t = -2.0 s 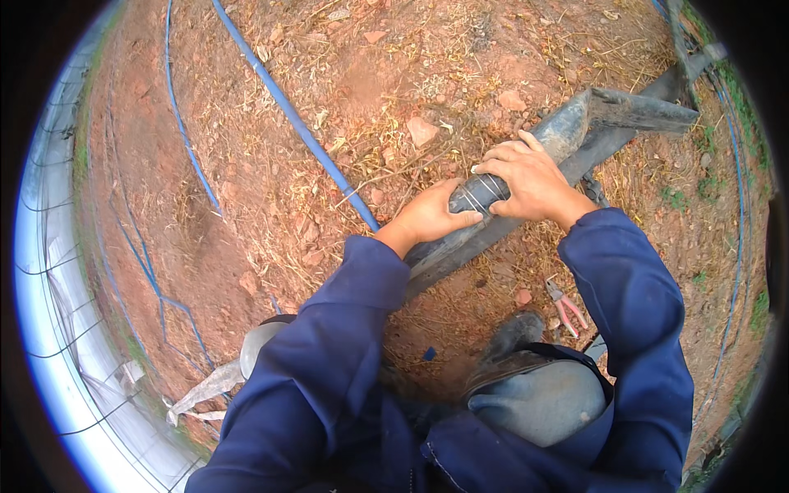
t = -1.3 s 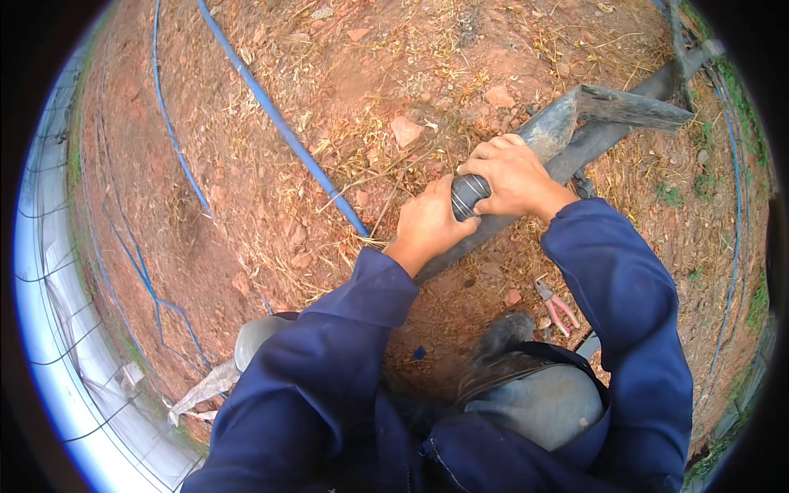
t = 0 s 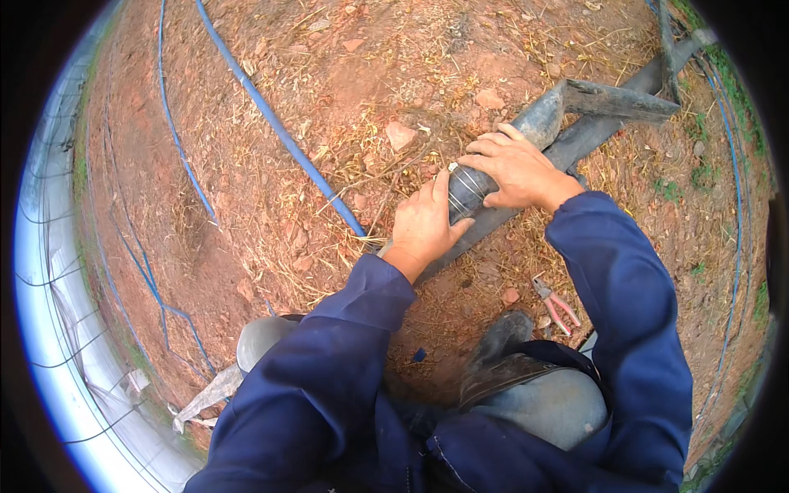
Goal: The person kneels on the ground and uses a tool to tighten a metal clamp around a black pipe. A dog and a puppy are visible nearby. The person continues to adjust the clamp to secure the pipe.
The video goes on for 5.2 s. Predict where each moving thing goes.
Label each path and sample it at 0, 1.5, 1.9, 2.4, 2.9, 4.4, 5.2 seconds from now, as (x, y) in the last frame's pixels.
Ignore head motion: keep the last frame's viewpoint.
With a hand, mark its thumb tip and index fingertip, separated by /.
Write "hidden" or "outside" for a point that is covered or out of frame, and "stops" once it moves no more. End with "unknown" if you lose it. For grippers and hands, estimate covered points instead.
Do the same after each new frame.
left hand: (466, 223)/(441, 169) (458, 198)/(438, 179) (455, 194)/(453, 192) (461, 194)/(460, 197) (467, 201)/(450, 194) (467, 203)/(441, 180) (467, 209)/(436, 178)

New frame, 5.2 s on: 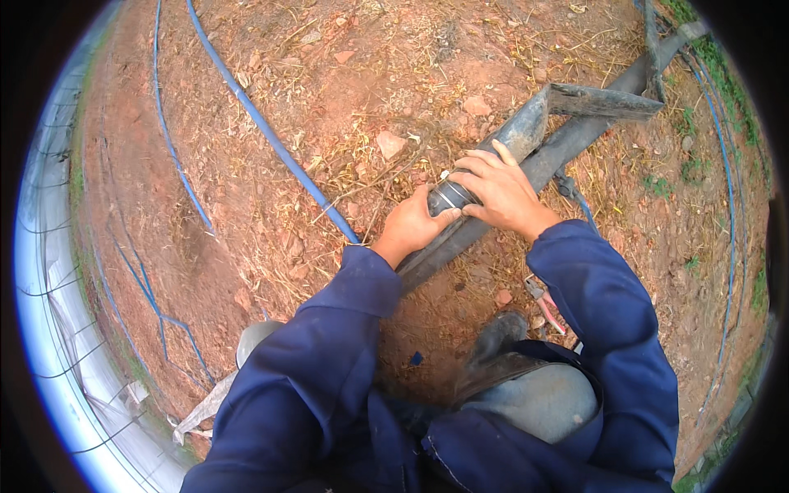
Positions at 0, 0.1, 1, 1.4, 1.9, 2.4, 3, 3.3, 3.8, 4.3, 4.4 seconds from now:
black lay-flat hose pipe: (451, 198) (452, 197) (459, 196) (460, 196) (462, 194) (478, 202) (505, 228) (514, 245) (512, 259) (505, 259) (505, 258)
metal wire hose clamp: (444, 201) (446, 201) (450, 202) (451, 203) (453, 201) (462, 215) (485, 234) (495, 253) (502, 270) stops
metal wire hose clamp: (459, 192) (459, 192) (461, 192) (461, 192) (462, 189) (472, 199) (512, 223) (524, 246) (522, 257) stops
left hand: (458, 214)/(427, 185) (458, 217)/(429, 185) (463, 223)/(430, 178) (459, 224)/(432, 172) (465, 227)/(436, 165) (471, 245)/(438, 196) (486, 249)/(479, 230) (496, 277)/(488, 248) (503, 289)/(490, 251) (500, 285)/(487, 245) (501, 285)/(486, 246)
right hand: (471, 209)/(452, 176) (474, 209)/(453, 175) (475, 208)/(452, 173) (475, 205)/(450, 172) (474, 208)/(464, 171) (497, 178)/(493, 177) (550, 230)/(532, 198) (547, 264)/(557, 258) (517, 276)/(517, 239) (512, 275)/(510, 238) (512, 274)/(509, 239)

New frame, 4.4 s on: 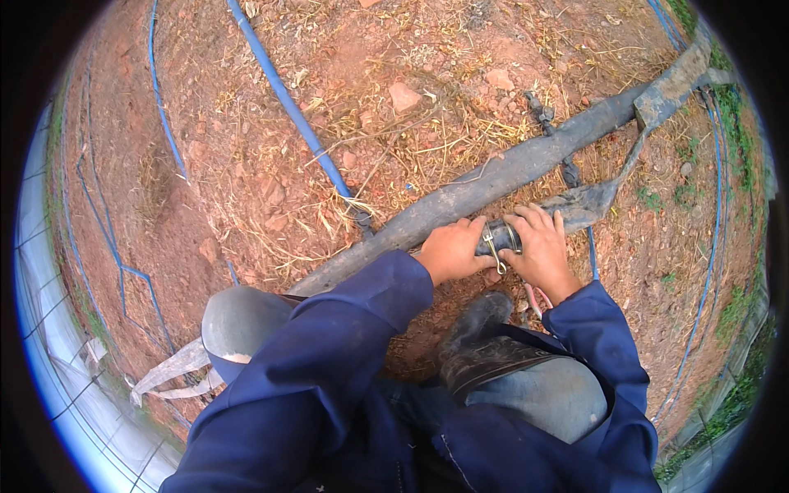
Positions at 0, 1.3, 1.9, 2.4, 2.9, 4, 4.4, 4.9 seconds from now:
black lay-flat hose pipe: (501, 237) (503, 235) (504, 241) (509, 255) stops
metal wire hose clamp: (492, 246) (496, 245) (497, 253) (499, 263) (499, 265) (502, 264) stops
metal wire hose clamp: (512, 237) (514, 231) (515, 238) (520, 252) stops
left hand: (493, 263)/(481, 221) (493, 266)/(475, 237) (496, 265)/(482, 236) (498, 282)/(486, 248) (502, 285)/(484, 255) (506, 284)/(495, 253) stops
right hand: (505, 254)/(508, 218) (508, 244)/(508, 220) (507, 251)/(513, 227) (509, 266)/(513, 239) (509, 268)/(514, 243) (511, 263)/(511, 245) (511, 259)/(510, 239) (521, 268)/(509, 236)

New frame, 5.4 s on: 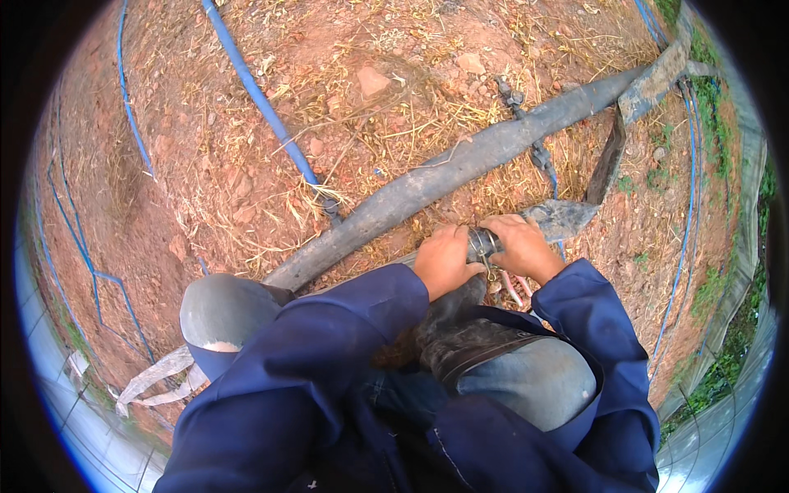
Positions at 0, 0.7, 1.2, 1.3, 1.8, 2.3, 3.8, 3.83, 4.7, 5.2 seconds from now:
black lay-flat hose pipe: (485, 244) (487, 244) (489, 241) (488, 241) (487, 198) (463, 171) (414, 114) stops
metal wire hose clamp: (477, 246) (478, 247) (478, 247) (476, 247) (470, 196) (450, 170) (404, 118) stops
metal wire hose clamp: (491, 242) (492, 241) (489, 239) (488, 239) (493, 193) (470, 158) (419, 108) stops
left hand: (478, 269)/(465, 236) (476, 274)/(467, 229) (475, 266)/(466, 227) (476, 265)/(465, 227) (471, 196)/(470, 189) (443, 152)/(432, 157) (420, 137)/(386, 102) (420, 137)/(387, 102) (418, 134)/(389, 108) (422, 134)/(389, 110)
right hand: (495, 258)/(484, 225) (494, 260)/(489, 225) (495, 259)/(485, 222) (495, 259)/(485, 222) (522, 227)/(535, 214) (489, 169)/(484, 143) (429, 126)/(417, 93) stops

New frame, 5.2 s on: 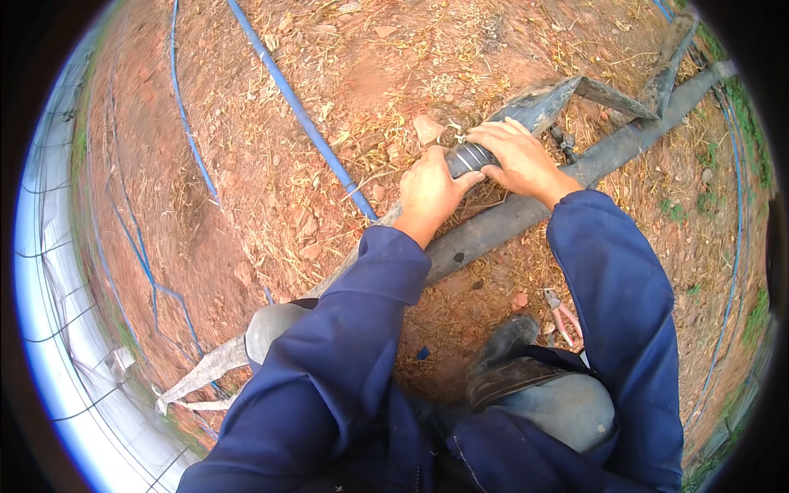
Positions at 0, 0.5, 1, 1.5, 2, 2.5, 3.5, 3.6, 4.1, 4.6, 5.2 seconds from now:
black lay-flat hose pipe: (470, 159) (472, 165) (471, 165) (480, 168) (506, 210) (536, 243) (532, 268) stops
metal wire hose clamp: (462, 160) (464, 168) (464, 167) (471, 173) (496, 211) (525, 247) (528, 275) (525, 272) stops
metal wire hose clamp: (477, 154) (476, 160) (475, 160) (483, 162) (511, 202) (546, 246) (539, 267) stops
left hand: (478, 179)/(445, 156) (476, 187)/(448, 155) (478, 187)/(447, 158) (468, 163)/(445, 151) (487, 212)/(474, 207) (518, 266)/(506, 236) (528, 302)/(513, 254) (530, 299)/(511, 254) (530, 280)/(513, 264) (533, 285)/(516, 257) (532, 288)/(525, 254)
right hand: (488, 169)/(472, 137) (489, 175)/(469, 139) (490, 172)/(469, 142) (490, 185)/(490, 183) (522, 216)/(515, 203) (547, 260)/(534, 249) (542, 270)/(558, 267) (542, 273)/(558, 269) (541, 278)/(558, 272) (544, 280)/(557, 274) (542, 288)/(556, 271)

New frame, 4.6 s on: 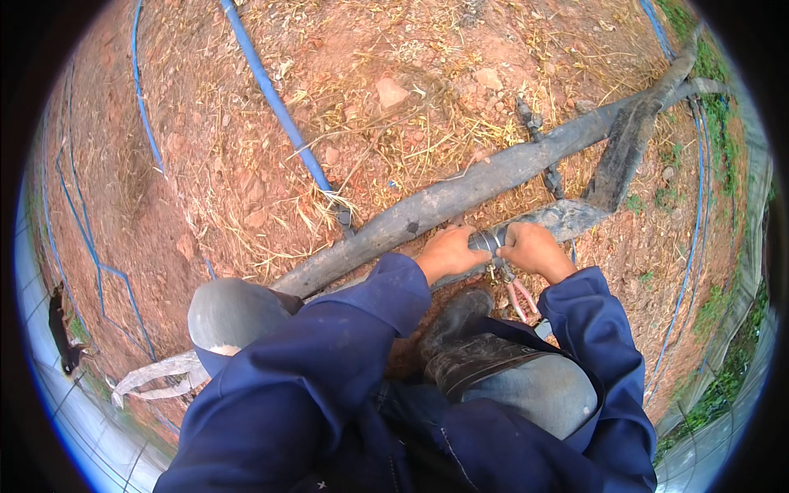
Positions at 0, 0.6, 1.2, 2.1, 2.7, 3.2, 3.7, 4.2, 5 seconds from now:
left hand: (488, 259)/(469, 231) (486, 262)/(480, 228) (485, 251)/(481, 226) (494, 253)/(482, 220) (486, 250)/(472, 233) (486, 250)/(470, 231) (483, 240)/(481, 232) (492, 265)/(475, 238) (494, 267)/(480, 249)
right hand: (499, 254)/(513, 249) (497, 262)/(512, 246) (491, 268)/(509, 246) (493, 265)/(504, 245) (494, 266)/(502, 241) (493, 267)/(497, 243) (487, 255)/(500, 238) (493, 249)/(507, 254) (487, 246)/(495, 250)

